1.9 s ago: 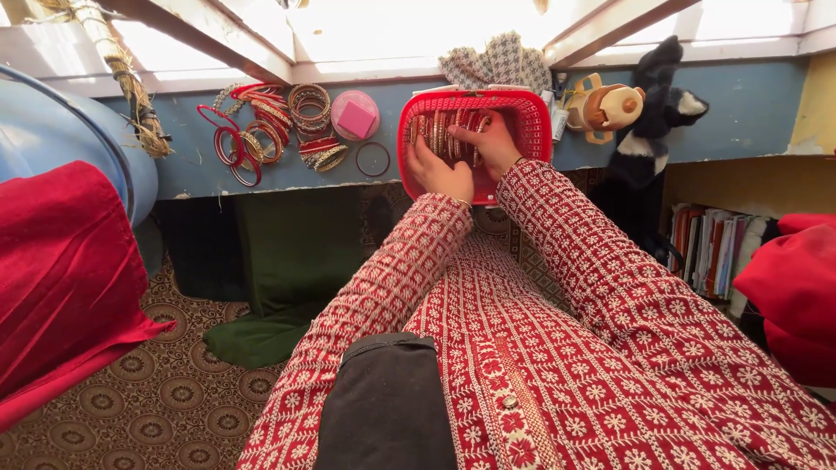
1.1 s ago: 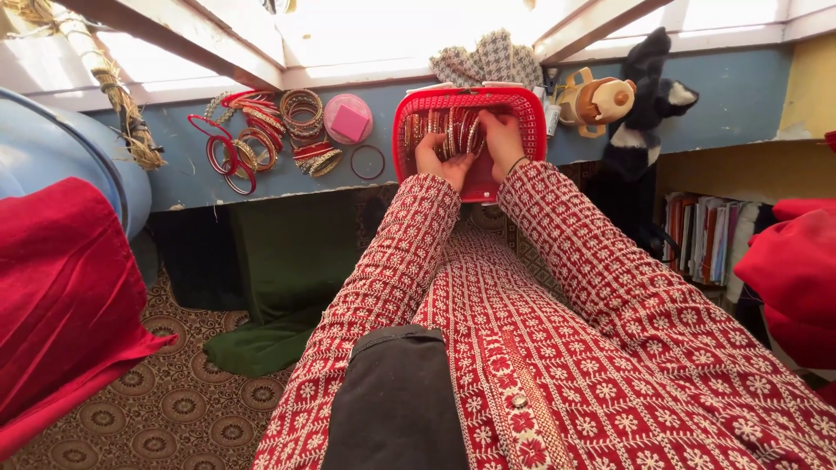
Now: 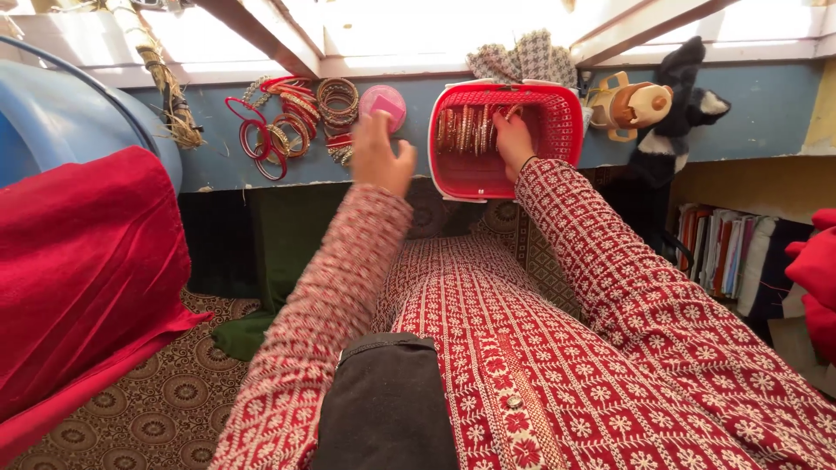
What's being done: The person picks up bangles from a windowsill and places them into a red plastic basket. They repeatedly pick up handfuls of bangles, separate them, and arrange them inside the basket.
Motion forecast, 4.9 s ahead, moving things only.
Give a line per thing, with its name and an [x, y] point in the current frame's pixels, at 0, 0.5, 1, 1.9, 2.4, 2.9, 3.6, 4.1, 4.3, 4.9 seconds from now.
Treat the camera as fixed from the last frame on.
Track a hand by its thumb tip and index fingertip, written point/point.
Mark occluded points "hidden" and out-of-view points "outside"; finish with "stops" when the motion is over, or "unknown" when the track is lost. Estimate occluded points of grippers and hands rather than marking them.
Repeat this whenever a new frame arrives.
bunch of gold and pearl bangles: [340, 115] [336, 103] [337, 106] [458, 163] [523, 146] [515, 139] [507, 154] [505, 158] [502, 158] [522, 159]
left hand: [403, 143]/[393, 125] [345, 117]/[345, 108] [343, 114]/[347, 113] [469, 165]/[451, 126] [516, 148]/[517, 146] [511, 149]/[511, 140] [506, 166]/[503, 153] [504, 170]/[502, 155] [502, 169]/[499, 156] [517, 174]/[510, 148]
right hand: [494, 113]/[498, 110] [492, 115]/[498, 116] [487, 109]/[494, 113] [520, 105]/[498, 113] [540, 106]/[513, 127] [547, 105]/[521, 113] [536, 96]/[514, 118] [493, 118]/[498, 119] [502, 106]/[507, 116] [503, 108]/[497, 118]

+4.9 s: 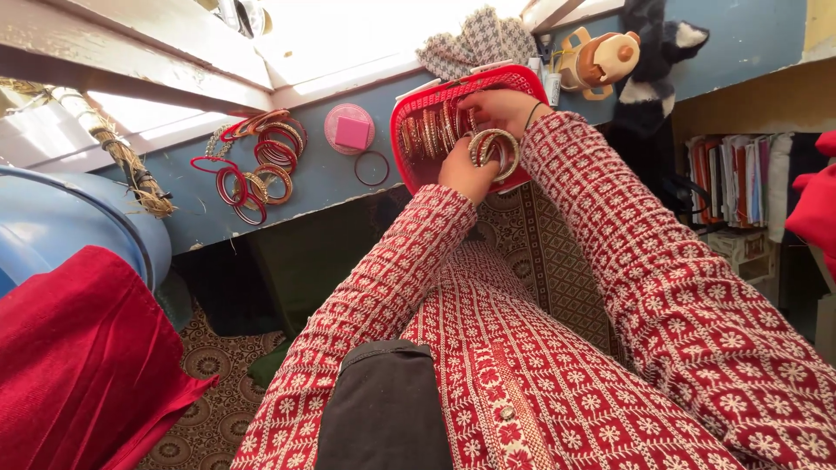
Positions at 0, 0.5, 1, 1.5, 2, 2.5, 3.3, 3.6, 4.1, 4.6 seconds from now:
bunch of gold and pearl bangles: [492, 154] [481, 141] [488, 141] [486, 145] [495, 150] [490, 152] [490, 146] [493, 148] [494, 148] [487, 152]
left hand: [492, 168]/[480, 142] [528, 154]/[487, 135] [520, 149]/[491, 142] [509, 143]/[493, 145] [499, 144]/[497, 151] [473, 135]/[482, 134] [507, 159]/[492, 156] [505, 140]/[486, 156] [495, 162]/[479, 152] [487, 171]/[487, 158]
right hand: [463, 104]/[462, 113] [453, 109]/[456, 121] [455, 118]/[458, 124] [456, 108]/[465, 121] [458, 107]/[466, 126] [450, 109]/[463, 131] [452, 107]/[460, 130] [454, 107]/[464, 130] [454, 105]/[462, 123] [454, 107]/[458, 122]

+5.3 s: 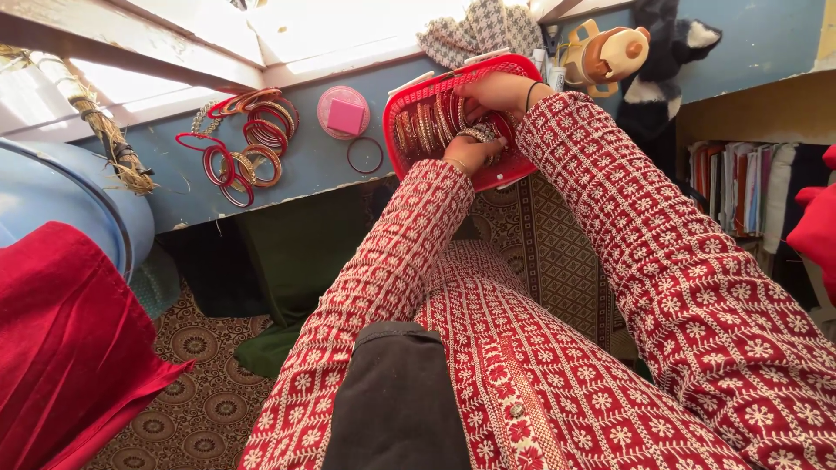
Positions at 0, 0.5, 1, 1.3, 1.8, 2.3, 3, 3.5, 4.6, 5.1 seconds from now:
bunch of gold and pearl bangles: [485, 133] [485, 140] [475, 144] [472, 147] [479, 149] [480, 151] [480, 150] [483, 151] [503, 127] [507, 111]
left hand: [501, 144]/[489, 155] [498, 142]/[491, 156] [492, 145]/[480, 161] [449, 154]/[435, 151] [451, 154]/[433, 162] [453, 142]/[450, 147] [482, 144]/[478, 160] [492, 145]/[478, 157] [490, 114]/[493, 149] [456, 156]/[449, 146]
right hand: [459, 90]/[463, 110] [461, 93]/[464, 110] [463, 96]/[463, 113] [441, 102]/[470, 120] [444, 114]/[464, 116] [454, 115]/[454, 121] [448, 104]/[453, 120] [447, 116]/[465, 118] [493, 140]/[504, 134] [488, 124]/[511, 102]

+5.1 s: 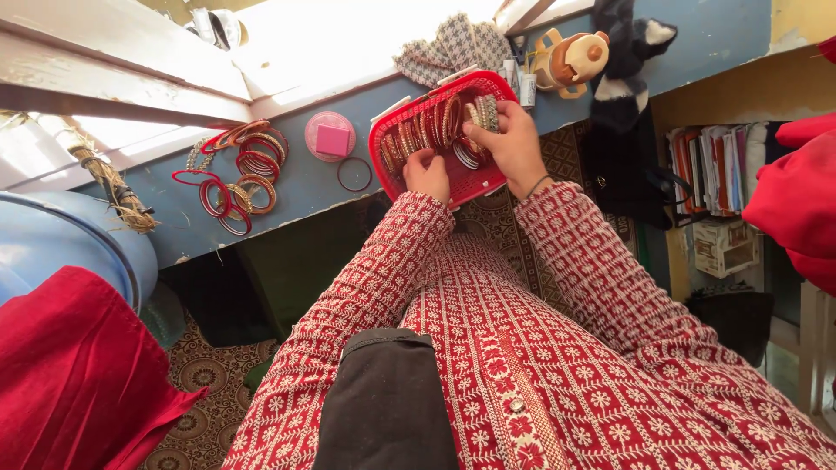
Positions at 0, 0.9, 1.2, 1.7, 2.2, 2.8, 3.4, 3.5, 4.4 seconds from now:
bunch of gold and pearl bangles: [483, 115] [460, 112] [463, 110] [463, 119] [463, 119] [463, 119] [463, 119] [463, 119] hidden
row of red and gold bangles: [418, 137] [412, 142] [415, 142] [415, 142] [415, 142] [415, 142] [415, 142] [415, 142] [439, 119]
left hand: [440, 162]/[432, 153] [446, 158]/[438, 128] [452, 168]/[447, 160] [466, 161]/[469, 156] [463, 137]/[461, 146] [472, 141]/[470, 160] [471, 139]/[465, 158] [473, 140]/[465, 160] [451, 167]/[417, 164]
right hand: [466, 128]/[486, 105] [439, 130]/[463, 102] [445, 127]/[465, 104] [487, 149]/[489, 131] [476, 160]/[486, 141] [483, 145]/[477, 139] [471, 150]/[476, 139] [472, 135]/[474, 122] [424, 121]/[467, 112]

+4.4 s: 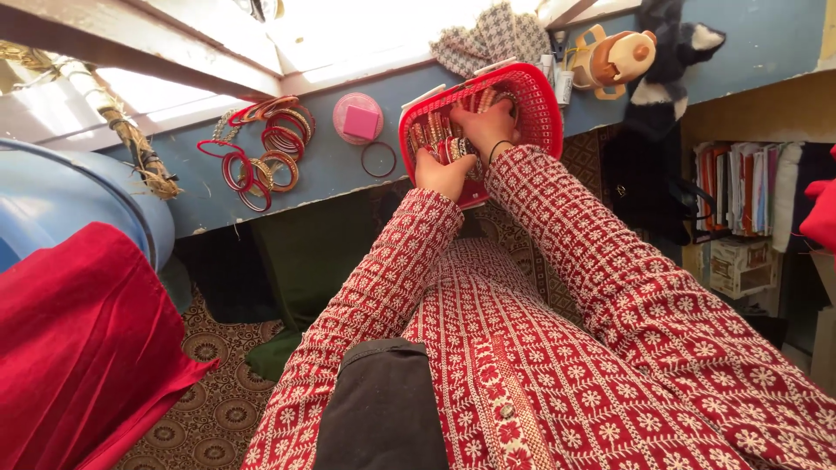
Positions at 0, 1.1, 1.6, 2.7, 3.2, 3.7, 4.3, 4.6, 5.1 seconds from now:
row of red and gold bangles: [468, 112] [466, 120] [465, 116] [463, 116] [463, 117] [470, 122] [494, 118] stops
stack of red and pearl bangles: [444, 149] [432, 160] stops
left hand: [478, 161]/[443, 156] [454, 165]/[428, 154] [453, 166]/[430, 152] [452, 167]/[429, 153] [455, 168]/[432, 154] [455, 169]/[430, 155] [455, 170]/[430, 159] [452, 171]/[429, 148] [463, 167]/[436, 154]
right hand: [452, 113]/[496, 107] [450, 151]/[494, 116] [442, 128]/[488, 115] [442, 134]/[485, 109] [440, 135]/[483, 114] [460, 112]/[486, 122] [501, 97]/[506, 116] [499, 129]/[521, 90] [531, 108]/[517, 114]

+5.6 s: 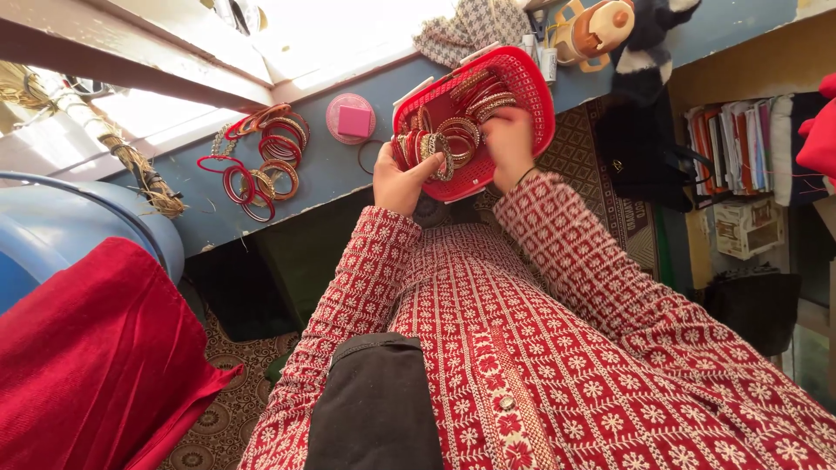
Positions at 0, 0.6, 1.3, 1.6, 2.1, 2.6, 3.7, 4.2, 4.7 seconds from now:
stack of red and pearl bangles: [423, 153] [417, 156] [417, 157] [416, 157] [418, 155] [423, 147] [459, 146] [463, 149] [462, 153]
left hand: [447, 156]/[417, 145] [440, 161]/[410, 146] [432, 164]/[408, 144] [441, 161]/[412, 148] [440, 160]/[410, 148] [454, 160]/[420, 140] [456, 160]/[454, 141] [458, 150]/[452, 139] [455, 140]/[452, 134]
right hand: [483, 127]/[498, 110] [452, 128]/[447, 120] [468, 134]/[458, 125] [484, 152]/[463, 152] [469, 161]/[454, 157] [459, 177]/[463, 161] [505, 129]/[502, 133] [483, 136]/[481, 132] [480, 127]/[486, 116]

